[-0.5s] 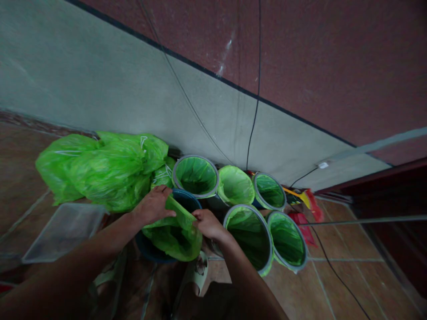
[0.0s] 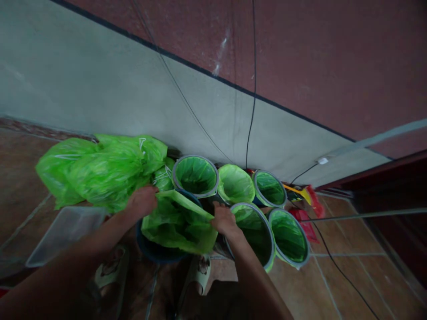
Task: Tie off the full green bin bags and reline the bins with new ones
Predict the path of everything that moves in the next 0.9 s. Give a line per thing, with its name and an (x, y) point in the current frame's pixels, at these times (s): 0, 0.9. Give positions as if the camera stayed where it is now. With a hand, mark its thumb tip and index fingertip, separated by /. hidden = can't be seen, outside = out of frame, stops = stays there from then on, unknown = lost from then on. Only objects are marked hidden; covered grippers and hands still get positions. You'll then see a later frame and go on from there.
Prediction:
right hand: (213, 221)/(213, 206) (197, 197)/(194, 200)

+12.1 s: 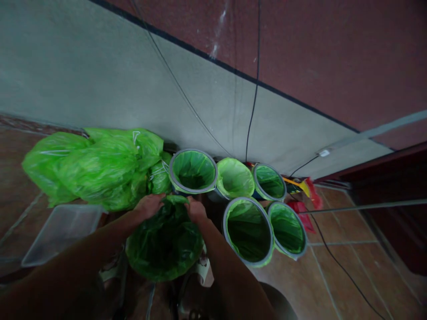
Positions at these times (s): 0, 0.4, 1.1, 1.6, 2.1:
green bin bag: (165, 238) (166, 238) (170, 239) (174, 247) (174, 247)
dark blue bin: (165, 244) (165, 243) (170, 245) (173, 257) (173, 257)
grey plastic bin rim ring: (248, 231) (248, 231) (251, 228) (181, 234) (175, 234)
left hand: (163, 203)/(165, 198) (167, 200)/(167, 189) (173, 205)/(174, 199) (161, 184)/(167, 190) (159, 201)/(159, 194)
right hand: (187, 205)/(188, 200) (170, 228)/(172, 216) (232, 232)/(229, 230) (187, 292)/(184, 288) (216, 232)/(217, 230)

